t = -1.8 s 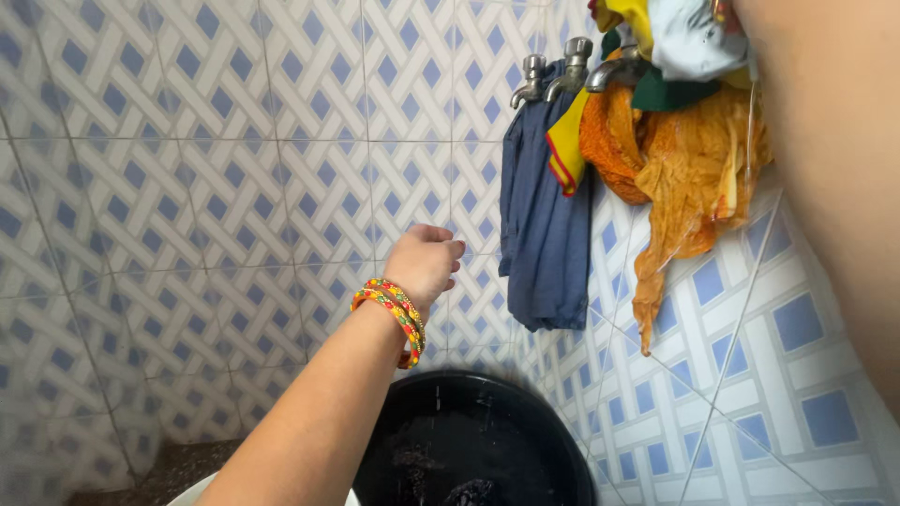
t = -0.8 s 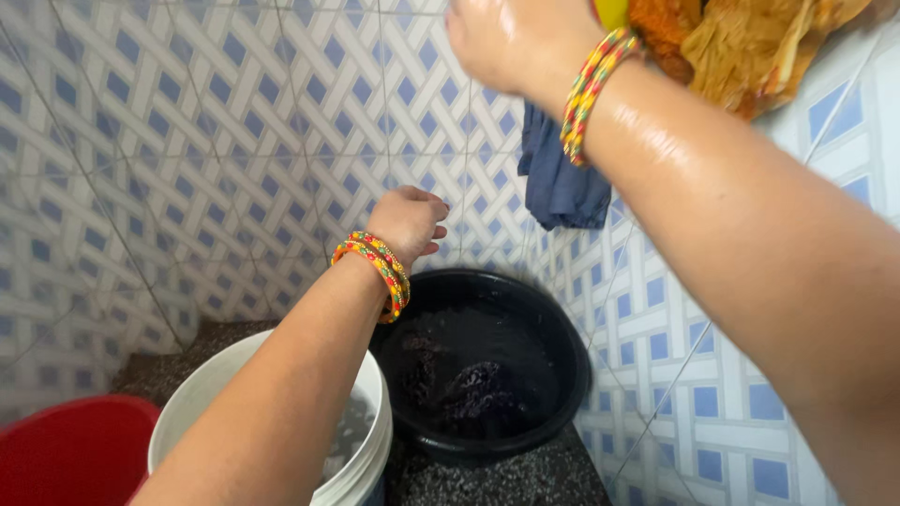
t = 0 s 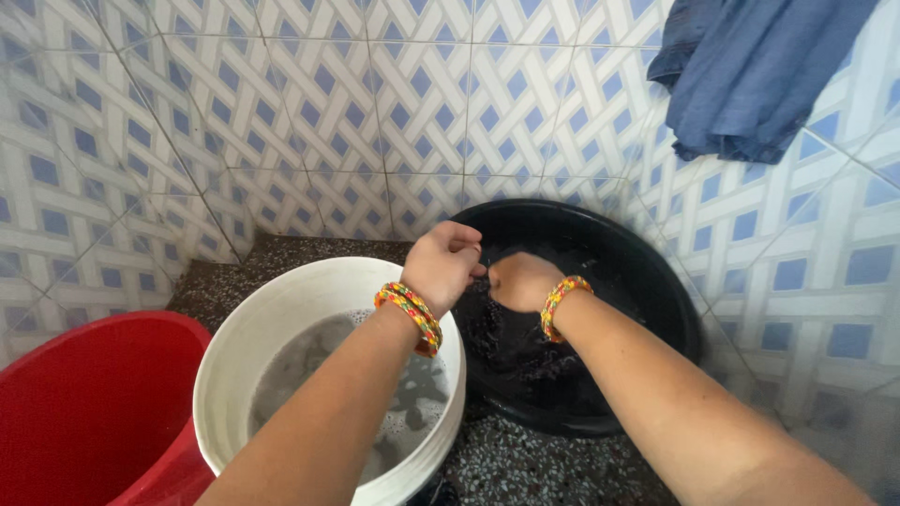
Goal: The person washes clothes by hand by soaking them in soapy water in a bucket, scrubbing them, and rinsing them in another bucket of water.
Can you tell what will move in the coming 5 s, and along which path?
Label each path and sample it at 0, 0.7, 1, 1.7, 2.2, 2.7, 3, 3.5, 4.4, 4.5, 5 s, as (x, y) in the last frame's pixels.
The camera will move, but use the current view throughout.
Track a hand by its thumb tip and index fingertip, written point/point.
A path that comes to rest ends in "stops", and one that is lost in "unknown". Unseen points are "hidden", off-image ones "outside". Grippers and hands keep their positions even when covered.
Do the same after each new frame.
navy cloth with white print: (523, 344) (510, 370) (547, 322) (520, 374) (553, 320) (526, 350) (543, 354) (512, 367) (598, 255) (618, 244) (551, 282)
left hand: (472, 247)/(476, 236) (495, 282)/(492, 270) (496, 297)/(490, 284) (488, 302)/(485, 292) (489, 299)/(486, 293) (488, 302)/(485, 294) (483, 299)/(480, 291) (480, 303)/(475, 295) (592, 366)/(520, 283) (584, 335)/(522, 274) (491, 262)/(482, 236)
right hand: (496, 289)/(501, 288) (514, 380)/(506, 368) (550, 269)/(546, 262) (528, 375)/(523, 361) (568, 278)/(570, 271) (543, 382)/(546, 367) (552, 313)/(562, 298) (541, 377)/(530, 350) (657, 171)/(651, 158) (706, 155)/(698, 147) (615, 267)/(613, 244)

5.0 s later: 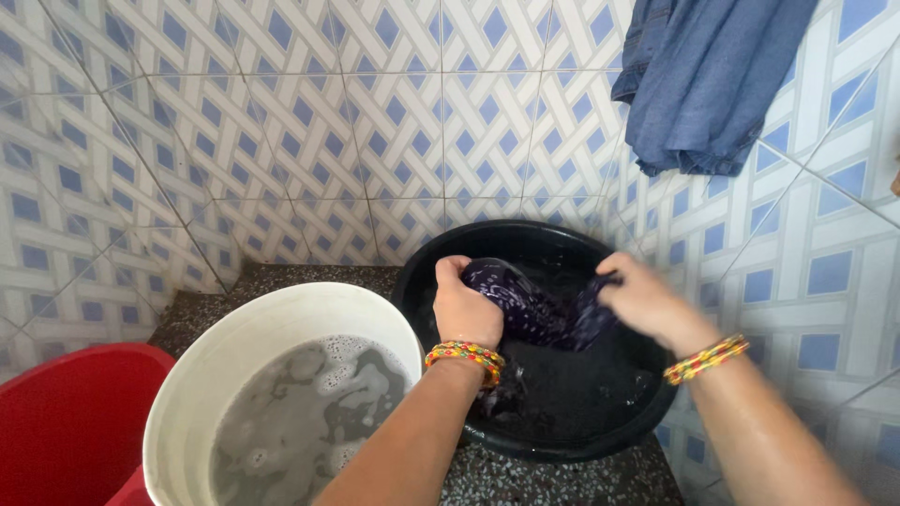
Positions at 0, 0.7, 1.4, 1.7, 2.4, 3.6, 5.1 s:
navy cloth with white print: (537, 312) (545, 303) (555, 323) (579, 286) (554, 320) (555, 302) (498, 326)
left hand: (475, 291)/(466, 264) (549, 273)/(543, 247) (555, 297)/(550, 261) (534, 295)/(497, 309) (508, 299)/(511, 267) (520, 267)/(486, 230) (549, 448)/(551, 425)
right hand: (606, 293)/(604, 268) (513, 330)/(511, 301) (534, 332)/(519, 315) (563, 281)/(557, 267) (607, 266)/(542, 280) (587, 254)/(541, 267) (490, 328)/(481, 321)

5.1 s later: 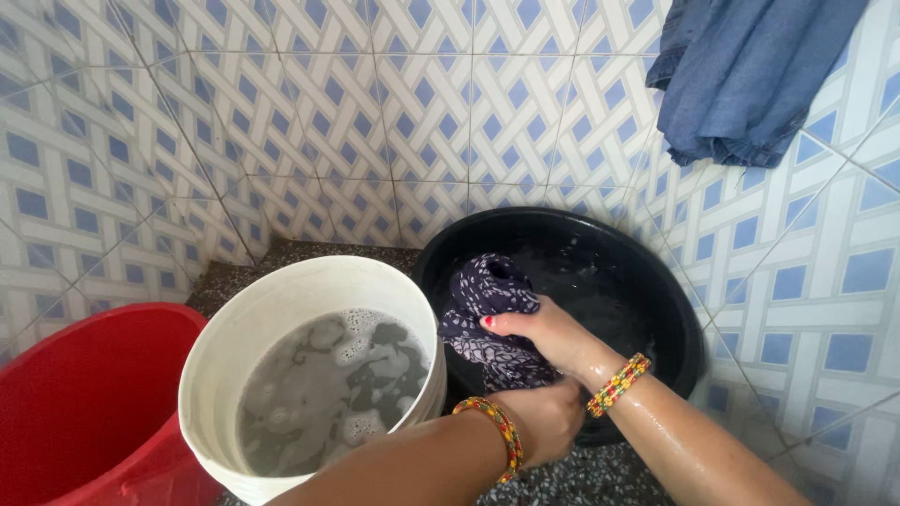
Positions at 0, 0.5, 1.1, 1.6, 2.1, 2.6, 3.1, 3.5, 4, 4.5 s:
navy cloth with white print: (498, 320) (533, 285) (422, 255) (444, 211) (514, 86) (432, 221) (593, 213) (519, 165) (503, 217) (498, 173)
left hand: (544, 444)/(547, 421) (517, 404)/(553, 374) (304, 197)/(323, 195) (341, 131)/(368, 140) outside outside (434, 315)/(429, 327) (568, 395)/(428, 267) (399, 245)/(370, 217) (465, 60)/(405, 47)
right hand: (489, 323)/(480, 315) (543, 269)/(521, 274) (537, 379)/(495, 347) (519, 361)/(490, 294) (443, 465)/(427, 361) (573, 273)/(552, 270) (667, 69)/outside outside (668, 87)/(655, 36) (467, 363)/(495, 211)

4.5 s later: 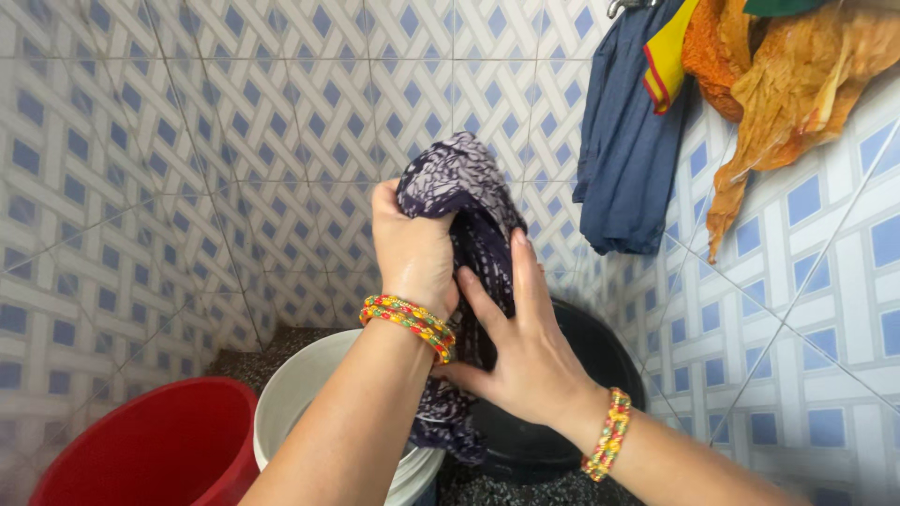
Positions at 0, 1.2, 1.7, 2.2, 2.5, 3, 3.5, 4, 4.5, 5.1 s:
navy cloth with white print: (471, 246) outside (650, 192) (502, 402) stops
left hand: (454, 189)/(422, 181) (581, 93)/(569, 66) (571, 134)/(565, 116) (498, 179)/(492, 158) (415, 229)/(411, 205) (302, 346)/(304, 322) (243, 400)/(247, 400) (225, 421)/(229, 411) (258, 406)/(265, 397) (274, 364)/(283, 353)
right hand: (455, 360)/(469, 264) outside unknown

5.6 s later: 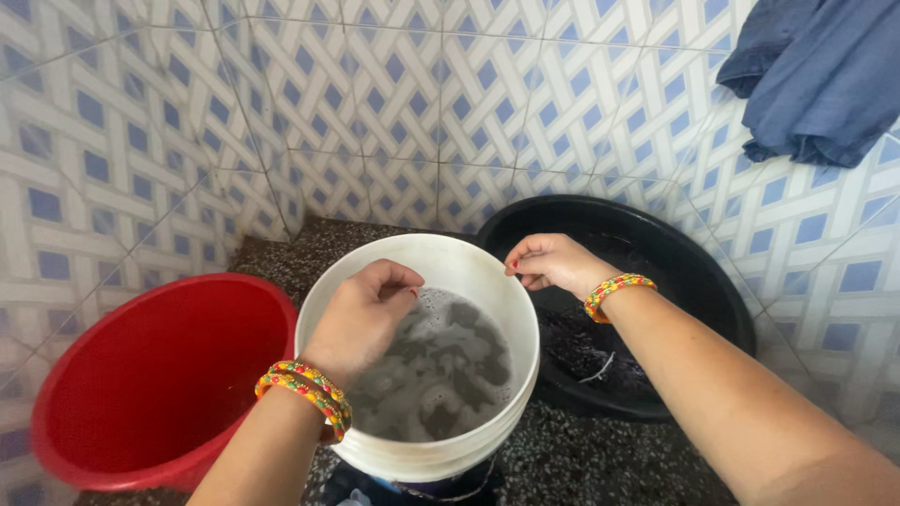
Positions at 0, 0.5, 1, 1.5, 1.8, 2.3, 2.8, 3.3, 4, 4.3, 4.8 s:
navy cloth with white print: (591, 351) (591, 351) (598, 315) (698, 195) (697, 198) (650, 303) (740, 198) (760, 211) (742, 193) (787, 199) (751, 220)
left hand: (412, 292)/(417, 284) (497, 256)/(499, 250) (528, 264)/(527, 259) (599, 335)/(541, 283) (618, 316)/(584, 322) (586, 255)/(567, 266) (608, 127)/(599, 146) (573, 240)/(569, 284) (564, 196)/(590, 198) (632, 183)/(672, 200) (560, 269)/(601, 296)
right hand: (515, 265)/(508, 267) (538, 300)/(530, 294) (553, 343)/(552, 308) (652, 187)/(651, 171) (649, 164)/(656, 153) (618, 345)/(603, 312) (566, 293)/(559, 259) (643, 230)/(647, 184) (702, 208)/(681, 206) (704, 233)/(633, 228) (698, 217)/(682, 205)

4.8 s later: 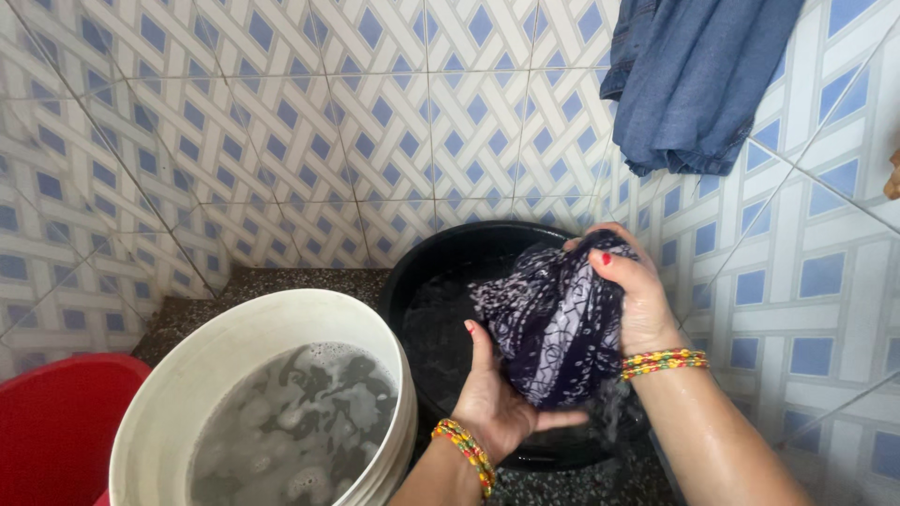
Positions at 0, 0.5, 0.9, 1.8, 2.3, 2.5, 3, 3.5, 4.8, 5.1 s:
navy cloth with white print: (555, 323) (547, 305) (550, 346) (502, 373) (550, 336) (510, 316) (556, 281) (502, 319) hidden hidden
left hand: (476, 320)/(534, 338) (514, 290)/(489, 263) (601, 417)/(611, 370) (546, 446)/(559, 429) (540, 417)/(556, 397) (467, 302)/(442, 286) (526, 337)/(466, 256) (463, 260)/(452, 226) unknown
right hand: (605, 254)/(592, 238) (599, 240)/(566, 252) (543, 291)/(530, 304) (476, 342)/(486, 330) (530, 295)/(529, 297) (567, 290)/(541, 271) (554, 225)/(576, 176) (541, 316)/(525, 231) unknown

